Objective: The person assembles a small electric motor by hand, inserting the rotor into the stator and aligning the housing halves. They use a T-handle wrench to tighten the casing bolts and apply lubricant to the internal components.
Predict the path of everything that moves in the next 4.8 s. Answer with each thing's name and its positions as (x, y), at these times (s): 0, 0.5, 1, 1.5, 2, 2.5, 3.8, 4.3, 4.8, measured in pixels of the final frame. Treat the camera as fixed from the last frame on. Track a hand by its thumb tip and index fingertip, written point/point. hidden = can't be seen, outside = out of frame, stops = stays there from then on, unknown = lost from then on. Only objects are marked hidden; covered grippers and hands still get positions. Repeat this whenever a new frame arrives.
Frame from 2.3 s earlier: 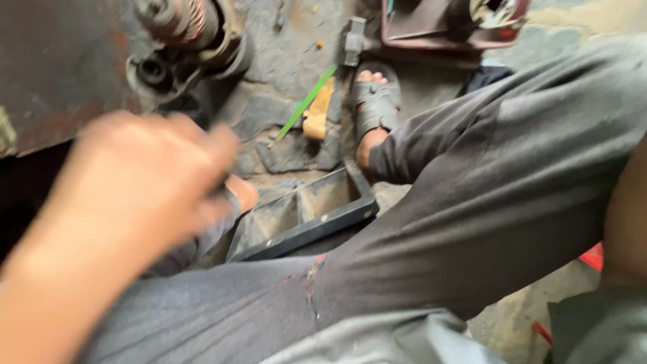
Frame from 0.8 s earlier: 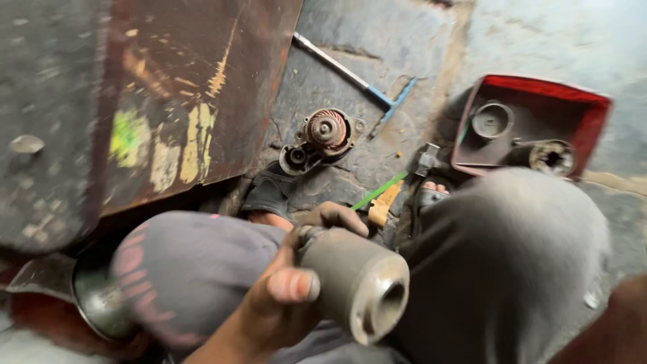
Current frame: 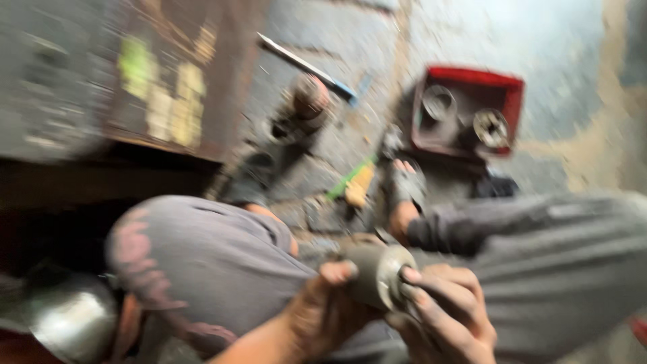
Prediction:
grey cylindrical solenoid: (376, 275) (375, 244) (360, 234) (372, 258) (377, 222) (418, 227) (485, 85) hidden hidden
small coil spring: hidden (407, 250) (381, 231) (390, 265) (393, 220) hidden hidden hidden hidden
left hand: (349, 265)/(387, 249) (345, 237)/(390, 217) (329, 225)/(374, 208) (327, 245)/(378, 229) (342, 206)/(392, 197) (379, 221)/(412, 203) unknown
right hand: (392, 310)/(423, 295) (404, 255)/(426, 253) (362, 278)/(390, 237) (359, 277)/(432, 260) (351, 248)/(420, 209) (399, 233)/(438, 197) (447, 76)/(492, 42) unknown

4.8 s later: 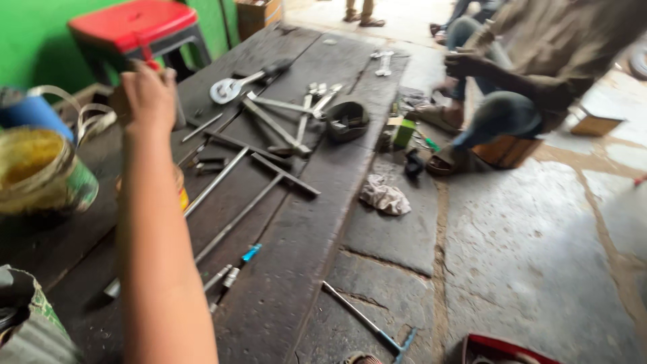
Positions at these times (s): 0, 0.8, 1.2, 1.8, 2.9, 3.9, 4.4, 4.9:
oil bottle with red nozzle: (167, 96) outside outside outside (318, 309) (229, 234) hidden hidden
left hand: (171, 68)/(149, 69) outside outside outside (264, 235)/(240, 219) (214, 144)/(149, 133) outside outside
right hand: (499, 362)/(529, 330) outside outside outside outside outside outside outside

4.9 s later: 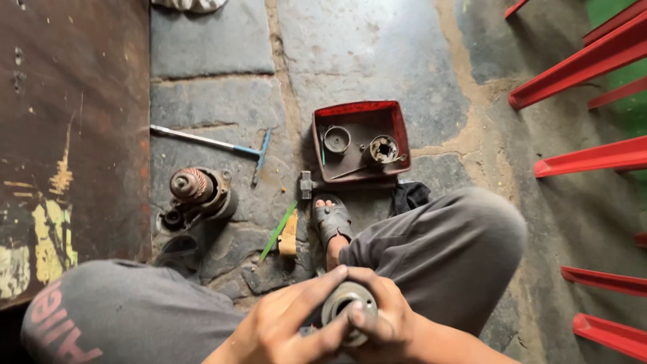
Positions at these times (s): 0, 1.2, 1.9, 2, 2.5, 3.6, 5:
grey cylindrical solenoid: (349, 311) (220, 243) (114, 219) (129, 215) (127, 183) (127, 191) (146, 219)
small coil spring: hidden (216, 235) (93, 191) (127, 190) (123, 161) (145, 186) hidden
motor housing with upright rotor: (200, 196) (200, 196) (200, 196) hidden hidden (215, 178) (206, 182)
left hand: (340, 327)/(352, 309) (253, 264)/(215, 218) (124, 266)/(108, 192) (113, 256)/(119, 190) (69, 208)/(120, 161) (96, 196)/(114, 183) (138, 214)/(114, 213)
right hand: (331, 331)/(353, 310) (256, 283)/(251, 192) (164, 166)/(144, 141) (161, 224)/(121, 170) (129, 211)/(136, 132) (209, 225)/(208, 195) (188, 219)/(192, 201)

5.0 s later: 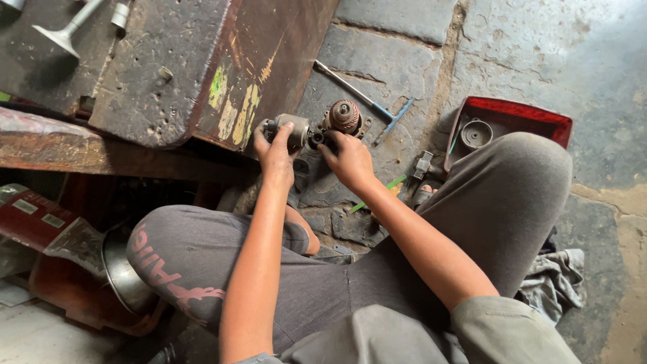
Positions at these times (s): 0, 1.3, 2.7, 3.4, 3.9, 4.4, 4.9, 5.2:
grey cylindrical solenoid: (290, 132) (306, 120) (316, 119) (318, 118) (314, 121) stops
motor housing with upright rotor: (342, 123) (341, 113) (340, 108) (343, 124) (346, 124) (344, 123) (342, 126) (340, 127)
left hand: (289, 126)/(271, 118) (320, 128)/(293, 100) (322, 133)/(311, 101) (325, 130)/(313, 98) (320, 132)/(315, 102) (326, 131)/(311, 105) (322, 132)/(316, 101) (323, 135)/(314, 99)
right hand: (320, 146)/(328, 133) (322, 135)/(326, 131) (327, 134)/(330, 128) (342, 101)/(345, 81) (345, 118)/(341, 93) (341, 117)/(337, 96) (332, 124)/(334, 101) (330, 121)/(333, 102)

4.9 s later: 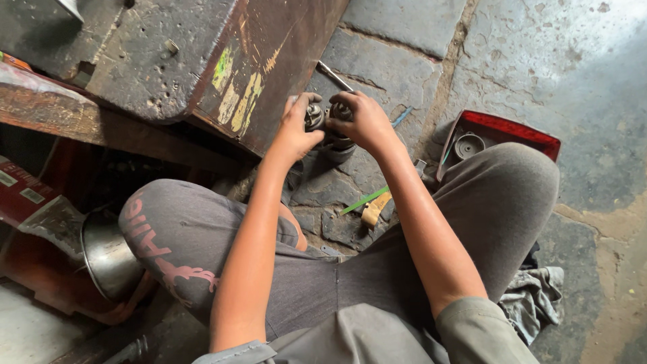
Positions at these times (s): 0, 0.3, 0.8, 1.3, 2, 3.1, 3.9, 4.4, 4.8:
grey cylindrical solenoid: (313, 117) (311, 115) (318, 126) (313, 125) (312, 137) (317, 146) (309, 130) (311, 131) (310, 139)
left hand: (319, 131)/(316, 99) (319, 133)/(314, 97) (319, 144)/(320, 109) (317, 143)/(312, 107) (304, 153)/(309, 120) (302, 159)/(308, 124) (315, 150)/(301, 111) (315, 155)/(299, 109) (314, 164)/(308, 112)
right hand: (330, 124)/(333, 101) (328, 121)/(332, 102) (334, 127)/(333, 98) (329, 128)/(330, 99) (324, 127)/(328, 100) (314, 128)/(312, 101) (301, 150)/(323, 91) (297, 139)/(315, 105) (374, 93)/(371, 93)

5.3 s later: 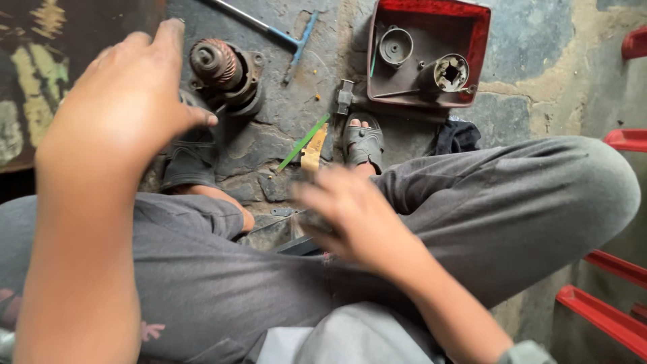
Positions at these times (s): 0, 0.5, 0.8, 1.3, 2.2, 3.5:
grey cylindrical solenoid: (194, 105) (194, 105) hidden hidden hidden (212, 78)
motor housing with upright rotor: (226, 75) (226, 75) (226, 75) (226, 75) (226, 75) (228, 53)
dark cylindrical stator casing: (446, 75) (446, 75) (435, 78) (479, 80) (457, 67) hidden
left hand: (206, 126)/(168, 39) (208, 131)/(187, 34) (237, 196)/(222, 175) (233, 233)/(213, 235) (240, 231)/(215, 213) (252, 79)/(194, 50)
right hand: (300, 226)/(296, 190) (512, 139)/(559, 96) (423, 103)/(452, 57) (467, 92)/(499, 64) (432, 105)/(428, 89) outside

